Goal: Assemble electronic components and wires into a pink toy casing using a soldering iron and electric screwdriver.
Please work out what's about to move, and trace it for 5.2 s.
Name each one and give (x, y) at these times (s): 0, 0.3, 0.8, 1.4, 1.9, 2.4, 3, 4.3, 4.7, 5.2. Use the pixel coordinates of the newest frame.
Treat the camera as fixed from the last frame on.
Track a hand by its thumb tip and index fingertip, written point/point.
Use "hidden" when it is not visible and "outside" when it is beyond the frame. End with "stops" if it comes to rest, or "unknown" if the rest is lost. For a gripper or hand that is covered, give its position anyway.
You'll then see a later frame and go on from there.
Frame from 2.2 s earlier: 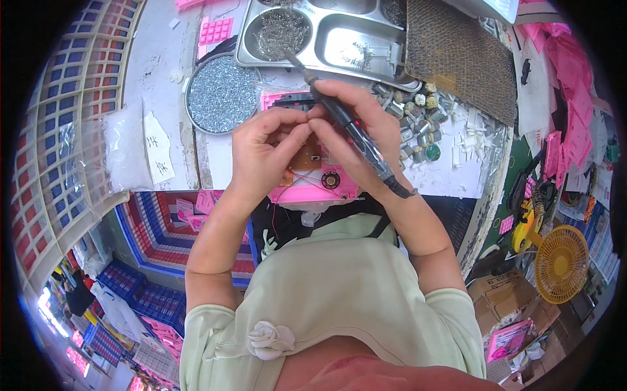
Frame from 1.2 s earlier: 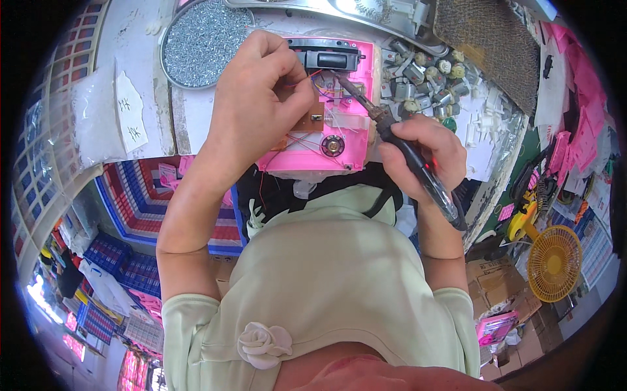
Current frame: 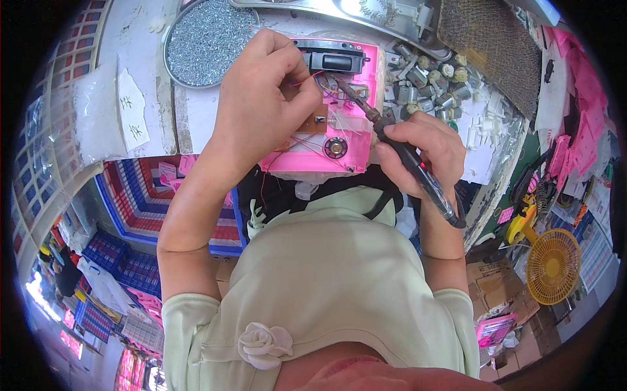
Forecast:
black soldering iron: (400, 149) (397, 146) (395, 142) (394, 142) (411, 157) (442, 163) (380, 107) (416, 180) (426, 177) (432, 181)
thin red wire: (312, 75) (313, 76) (313, 76) (312, 75) (306, 78) (299, 73) stops
left hand: (306, 82)/(300, 79) (306, 79)/(299, 76) (307, 78)/(300, 75) (311, 79)/(300, 74) (308, 79)/(300, 74) (327, 137)/(346, 122) (331, 115)/(327, 108) (323, 136)/(327, 128) (325, 135)/(327, 128) (322, 139)/(333, 130)
right hand: (378, 141)/(390, 129) (375, 136)/(386, 125) (371, 131)/(379, 118) (365, 136)/(383, 116) (387, 147)/(406, 134) (423, 153)/(444, 142) (351, 111)/(364, 73) (386, 176)/(388, 159) (405, 174)/(410, 155) (413, 176)/(420, 159)

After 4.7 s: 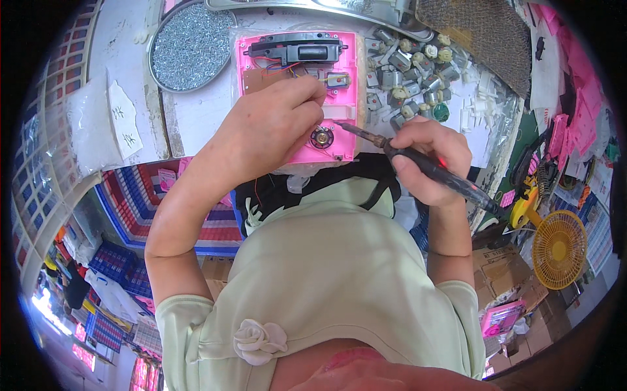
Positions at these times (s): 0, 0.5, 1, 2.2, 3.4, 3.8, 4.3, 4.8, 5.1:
black soldering iron: (416, 161) (424, 164) (417, 160) (398, 165) (409, 161) (402, 158) (397, 155) (448, 172) (526, 205)
left hand: (310, 127)/(311, 119) (308, 131)/(317, 121) (308, 123)/(315, 113) (310, 127)/(316, 119) (306, 127)/(316, 120) (303, 126)/(312, 117) (304, 125)/(313, 116) (304, 125)/(312, 117) (296, 124)/(301, 113)
right hand: (394, 159)/(398, 139) (403, 161)/(408, 142) (400, 161)/(405, 141) (381, 166)/(381, 148) (391, 163)/(396, 143) (380, 158)/(383, 137) (377, 155)/(379, 137) (445, 176)/(450, 153) (525, 205)/(532, 199)

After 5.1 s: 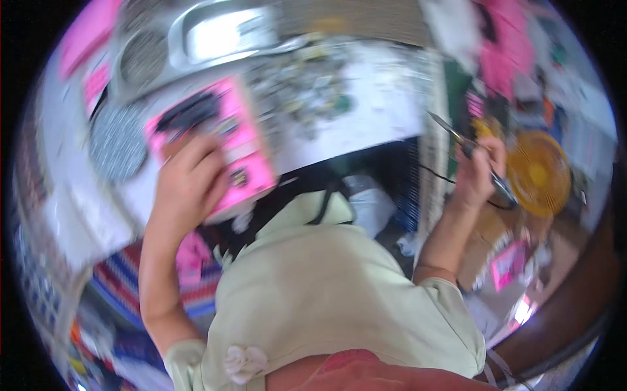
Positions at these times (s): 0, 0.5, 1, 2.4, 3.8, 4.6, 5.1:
black soldering iron: (475, 153) (505, 161) (498, 144) stops
left hand: (223, 172)/(221, 163) (218, 171)/(219, 163) (222, 177)/(224, 163) (223, 152)/(227, 127) (226, 153)/(231, 125) (214, 142)/(215, 126) (222, 127)/(218, 116)
right hand: (476, 153)/(482, 144) (506, 148)/(508, 151) (443, 136)/(444, 114) (237, 124)/(251, 118) (267, 116)/(264, 111) (248, 119)/(259, 117) (240, 124)/(252, 113)

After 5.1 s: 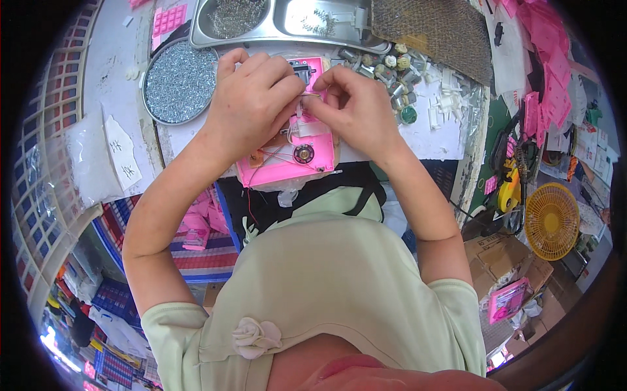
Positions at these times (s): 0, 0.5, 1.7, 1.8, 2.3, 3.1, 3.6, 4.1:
pink back cover: hidden hidden (562, 61) (540, 61) (428, 71) (289, 108) (286, 116) (279, 117)
left hand: (294, 101)/(297, 89) (287, 120)/(297, 95) (291, 122)/(304, 96) (298, 119)/(310, 93) (258, 86)/(252, 39) (267, 133)/(229, 80) (264, 143)/(229, 94) (250, 147)/(225, 113)

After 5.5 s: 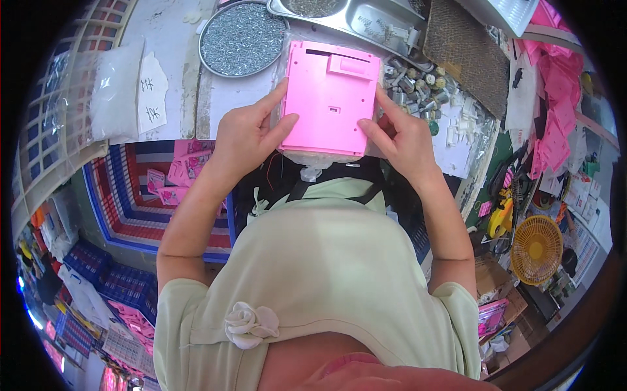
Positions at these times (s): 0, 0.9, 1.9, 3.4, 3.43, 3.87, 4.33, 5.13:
left hand: (293, 120)/(286, 80) (224, 42)/(221, 41) (295, 62)/(281, 62) (224, 54)/(212, 65) (225, 59)/(213, 69) (276, 105)/(276, 95) (345, 139)/(344, 134) (333, 141)/(337, 133)
right hand: (362, 126)/(374, 86) (243, 27)/(244, 21) (351, 22)/(351, 21) (339, 42)/(342, 31) (369, 62)/(374, 51) (373, 110)/(373, 101) (391, 107)/(389, 91) (393, 107)/(395, 91)

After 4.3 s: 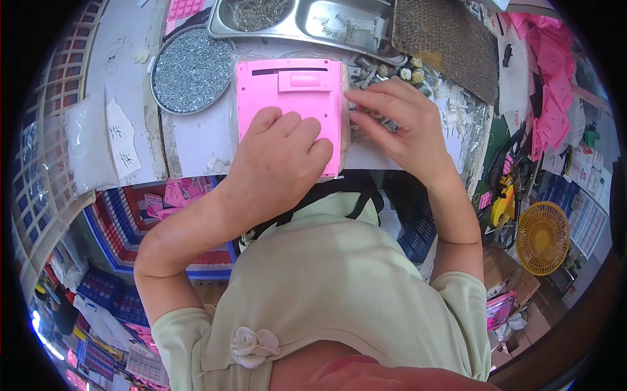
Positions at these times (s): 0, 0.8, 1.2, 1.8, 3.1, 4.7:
gray electric screwdriver: hidden hidden hidden hidden outside (485, 230)
left hand: (314, 161)/(310, 156) (303, 162)/(304, 155) (236, 101)/(219, 94) (186, 74)/(177, 78) (252, 99)/(246, 90) (285, 135)/(274, 116)
right hand: (359, 117)/(353, 100) (360, 118)/(358, 100) (396, 108)/(397, 88) unknown

